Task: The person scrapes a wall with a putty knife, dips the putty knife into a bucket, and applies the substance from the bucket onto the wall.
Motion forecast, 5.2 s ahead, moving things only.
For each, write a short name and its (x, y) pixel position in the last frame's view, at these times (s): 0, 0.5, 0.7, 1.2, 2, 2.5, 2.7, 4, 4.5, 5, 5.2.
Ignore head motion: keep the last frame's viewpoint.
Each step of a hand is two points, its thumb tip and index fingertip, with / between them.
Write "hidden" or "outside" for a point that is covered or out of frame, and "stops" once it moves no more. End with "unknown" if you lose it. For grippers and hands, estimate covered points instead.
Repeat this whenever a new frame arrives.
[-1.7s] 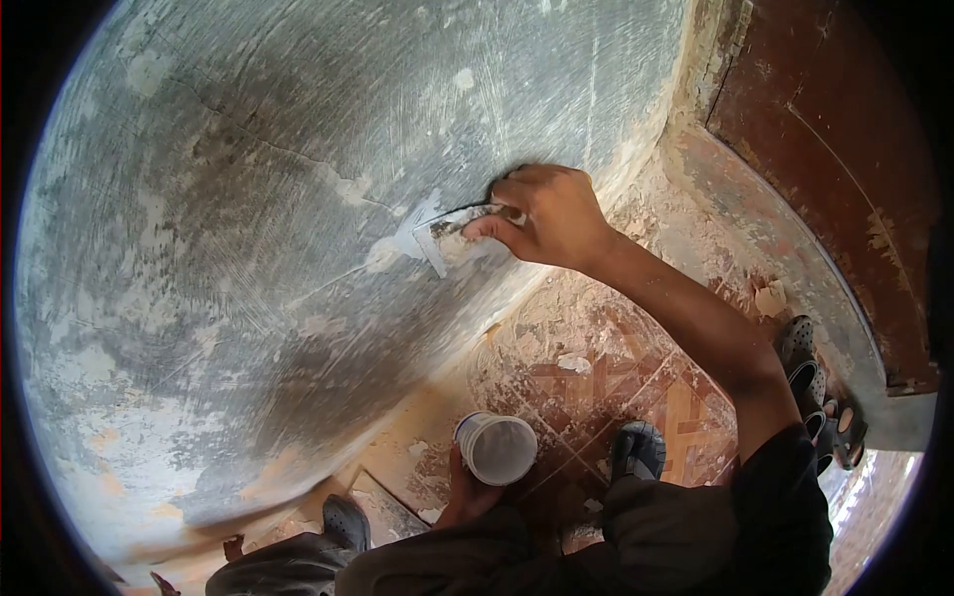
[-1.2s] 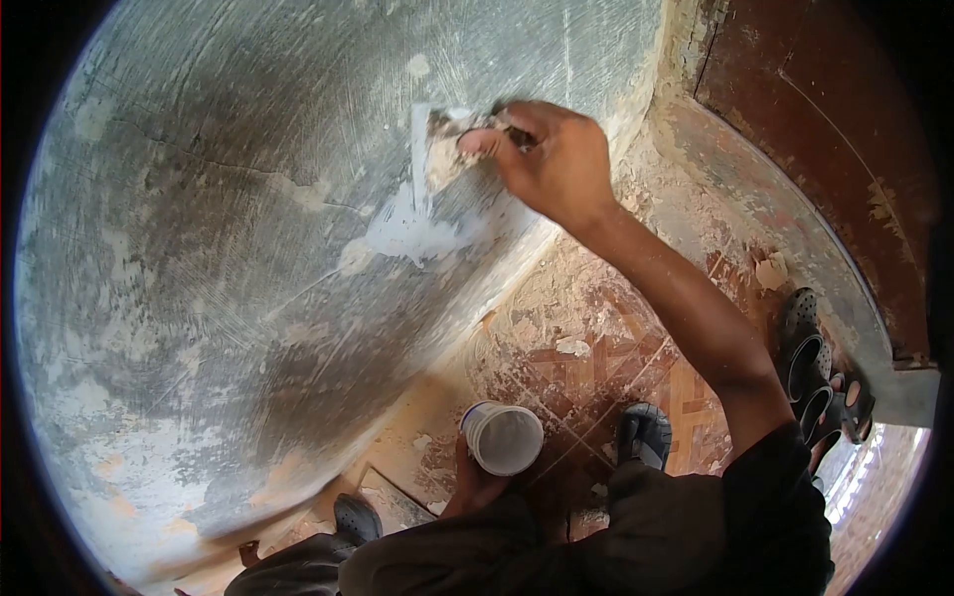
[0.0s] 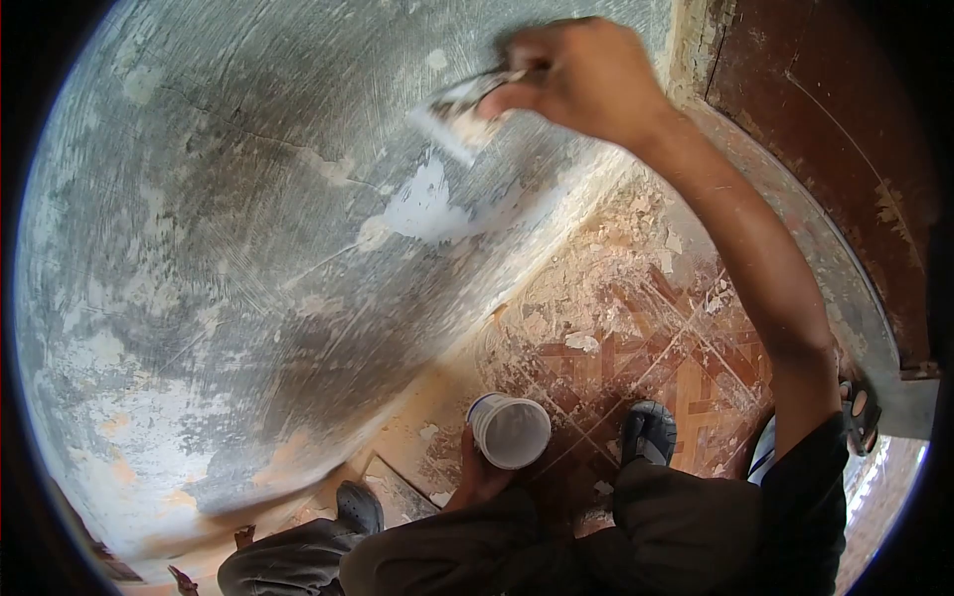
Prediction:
putty knife with wooden handle: (484, 95) (532, 214) (494, 224) (560, 191) (480, 223) (457, 164) (519, 54) (482, 234) (566, 65) (573, 117) (506, 232)
right hand: (490, 113)/(527, 80) (542, 227)/(568, 208) (505, 234)/(533, 211) (563, 172)/(575, 233) (490, 236)/(511, 208) (457, 160)/(478, 128) (526, 70)/(548, 38) (491, 240)/(513, 217) (574, 77)/(608, 55) (570, 136)/(611, 155) (510, 251)/(539, 256)

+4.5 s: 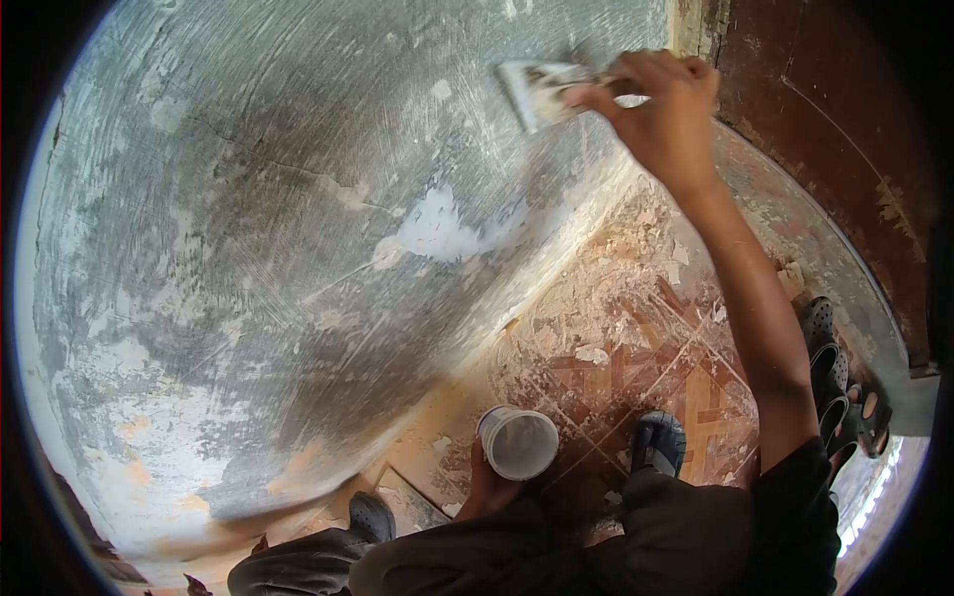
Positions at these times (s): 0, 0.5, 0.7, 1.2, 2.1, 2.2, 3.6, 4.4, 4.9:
putty knife with wooden handle: (563, 88) (573, 138) (513, 250) (461, 278) (445, 260) (453, 234) (525, 290) (638, 129) (601, 329)
small white plastic bucket: (519, 443) (519, 441) (522, 440) (516, 441) (522, 439) (523, 438) (504, 399) (394, 433) (382, 405)
left hand: (478, 431)/(515, 419) (489, 431)/(515, 423) (492, 428)/(520, 420) (485, 427)/(518, 418) (483, 425)/(523, 416) (484, 425)/(522, 415) (454, 394)/(499, 377) (319, 445)/(376, 395) (265, 407)/(333, 350)
right hand: (571, 100)/(603, 76) (570, 156)/(611, 172) (517, 267)/(545, 271) (456, 282)/(457, 310) (441, 278)/(463, 291) (443, 252)/(468, 273) (541, 301)/(556, 292) (645, 146)/(629, 142) (600, 368)/(580, 335)

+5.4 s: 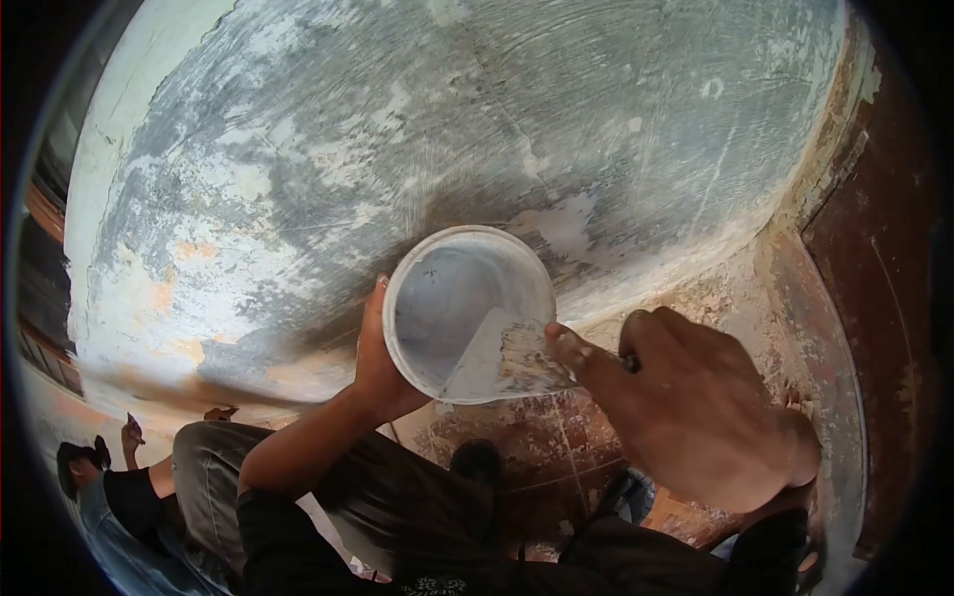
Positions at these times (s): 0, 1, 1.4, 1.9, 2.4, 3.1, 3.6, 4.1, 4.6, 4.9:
putty knife with wooden handle: (537, 358) (551, 348) (551, 307) (479, 343) (481, 337) (483, 326) (498, 316) (516, 304) (590, 277) (585, 298)
small white plastic bucket: (468, 314) (473, 349) (463, 349) (459, 340) (451, 329) (457, 319) (460, 312) (464, 317) (476, 311) (486, 314)
left hand: (374, 279)/(456, 269) (423, 322)/(463, 305) (400, 294)/(453, 305) (400, 286)/(459, 299) (387, 285)/(457, 290) unknown
right hand: (620, 400)/(571, 341) (633, 371)/(581, 339) (562, 332)/(573, 292) (504, 387)/(497, 341) (471, 376)/(479, 314) (460, 342)/(470, 281) (465, 353)/(467, 301) (516, 331)/(514, 282) (714, 172)/(690, 154) (662, 230)/(659, 240)

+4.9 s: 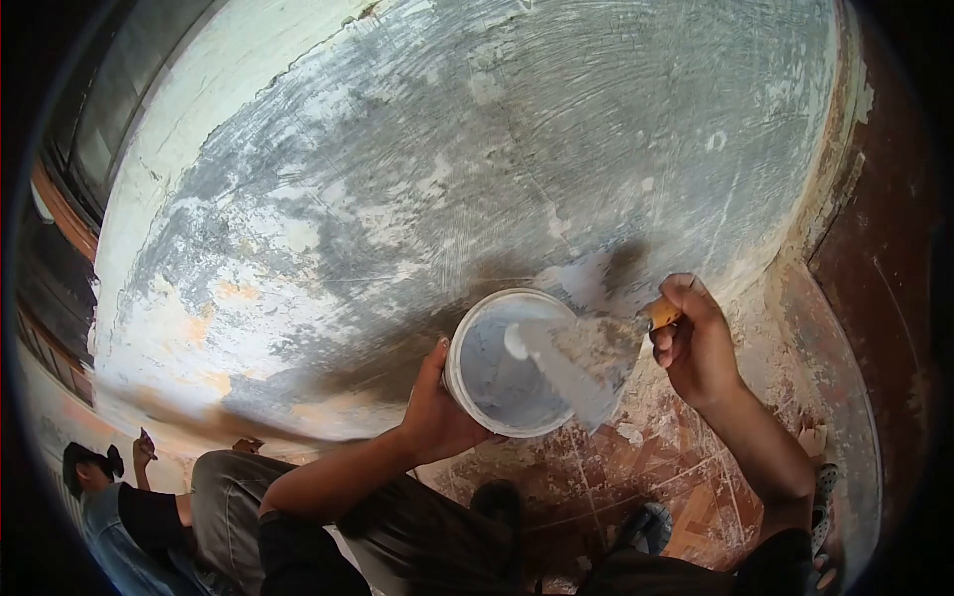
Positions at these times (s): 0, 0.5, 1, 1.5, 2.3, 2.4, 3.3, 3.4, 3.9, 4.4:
putty knife with wooden handle: (604, 346) (599, 350) (604, 356) (597, 343) (591, 365) (586, 358) (579, 325) (571, 329) (581, 328) (594, 315)
small white plastic bucket: (516, 362) (513, 360) (515, 364) (517, 365) (517, 357) (516, 355) (506, 352) (508, 354) (503, 352) (499, 350)
left hand: (447, 358)/(514, 329) (444, 343)/(507, 335) (445, 331)/(513, 338) (448, 336)/(511, 340) (441, 340)/(512, 354) (442, 340)/(511, 356) (436, 340)/(509, 359) (437, 339)/(510, 359) (430, 338)/(504, 360) (429, 337)/(502, 357)
right hand: (672, 281)/(670, 289) (678, 273)/(673, 283) (692, 267)/(691, 270) (673, 267)/(673, 274) (631, 376)/(624, 357) (629, 376)/(622, 354) (636, 349)/(618, 313) (631, 353)/(614, 318) (633, 370)/(615, 324) (638, 351)/(618, 326)

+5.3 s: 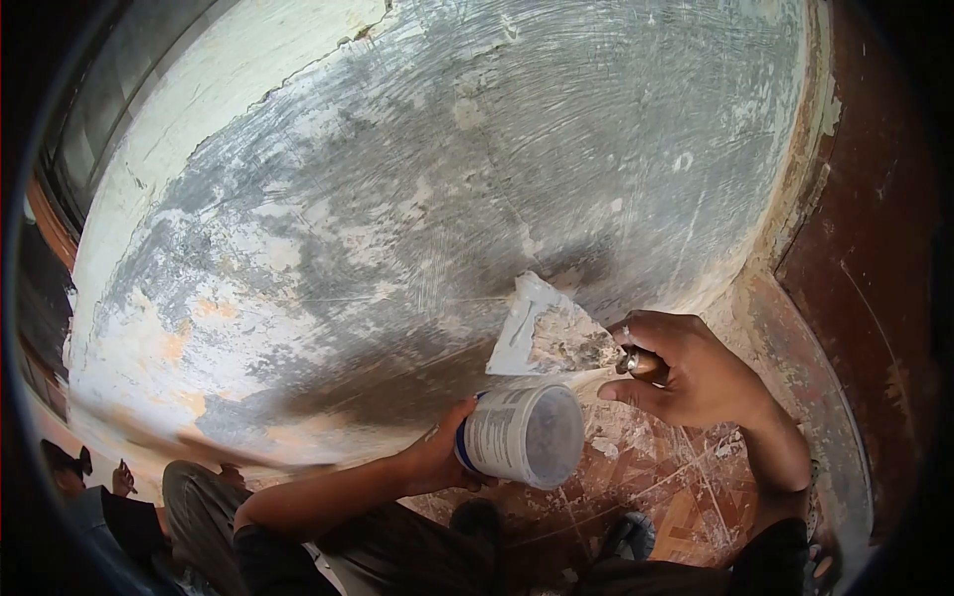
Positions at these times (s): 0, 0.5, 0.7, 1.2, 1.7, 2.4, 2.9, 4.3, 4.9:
putty knife with wooden handle: (581, 341) (623, 286) (678, 276) (600, 294) (599, 257) (566, 295) (657, 247) (626, 306) (613, 288)
small white plastic bucket: (522, 435) (529, 444) (519, 449) (520, 458) (520, 451) (526, 458) (514, 450) (512, 441) (518, 442)
left hand: (470, 389)/(515, 422) (470, 396)/(520, 430) (464, 397)/(508, 429) (468, 398)/(512, 429) (468, 394)/(509, 419) (474, 399)/(516, 429) (458, 399)/(503, 423) (451, 392)/(502, 410) (458, 388)/(509, 418)
right hand: (609, 384)/(606, 344) (654, 303)/(647, 269) (687, 294)/(679, 287) (616, 312)/(632, 324) (612, 266)/(631, 274) (565, 305)/(591, 303) (651, 254)/(673, 261) (635, 326)/(644, 325) (632, 299)/(643, 296)

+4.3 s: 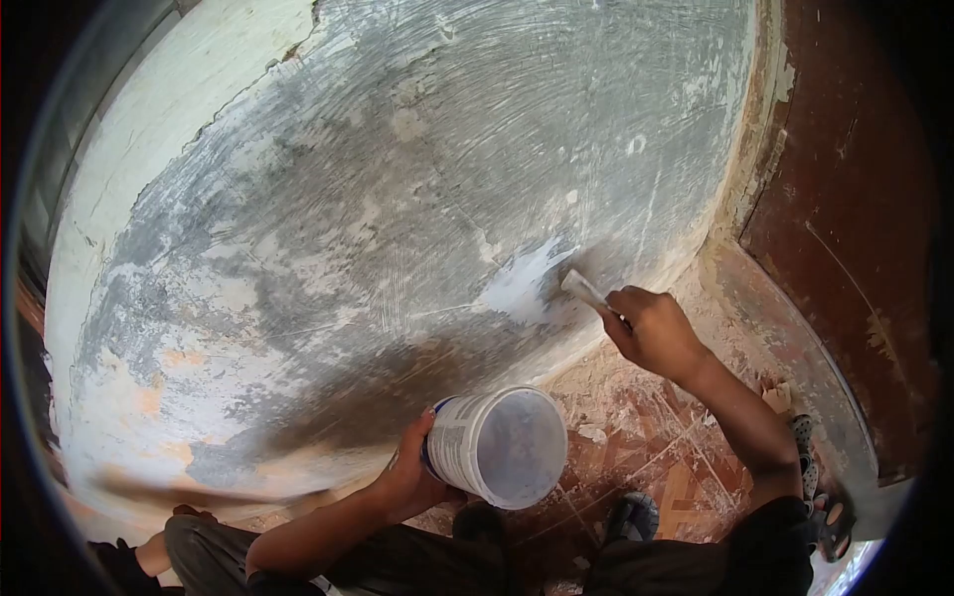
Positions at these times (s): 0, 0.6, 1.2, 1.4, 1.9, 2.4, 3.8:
putty knife with wooden handle: (593, 297) (577, 281) (636, 185) (640, 248) (580, 325) (594, 360) (616, 311)
right hand: (605, 315)/(614, 312) (599, 290)/(609, 286) (636, 197)/(651, 185) (645, 256)/(664, 250) (590, 346)/(602, 331) (592, 379)/(607, 336) (614, 300)/(604, 307)

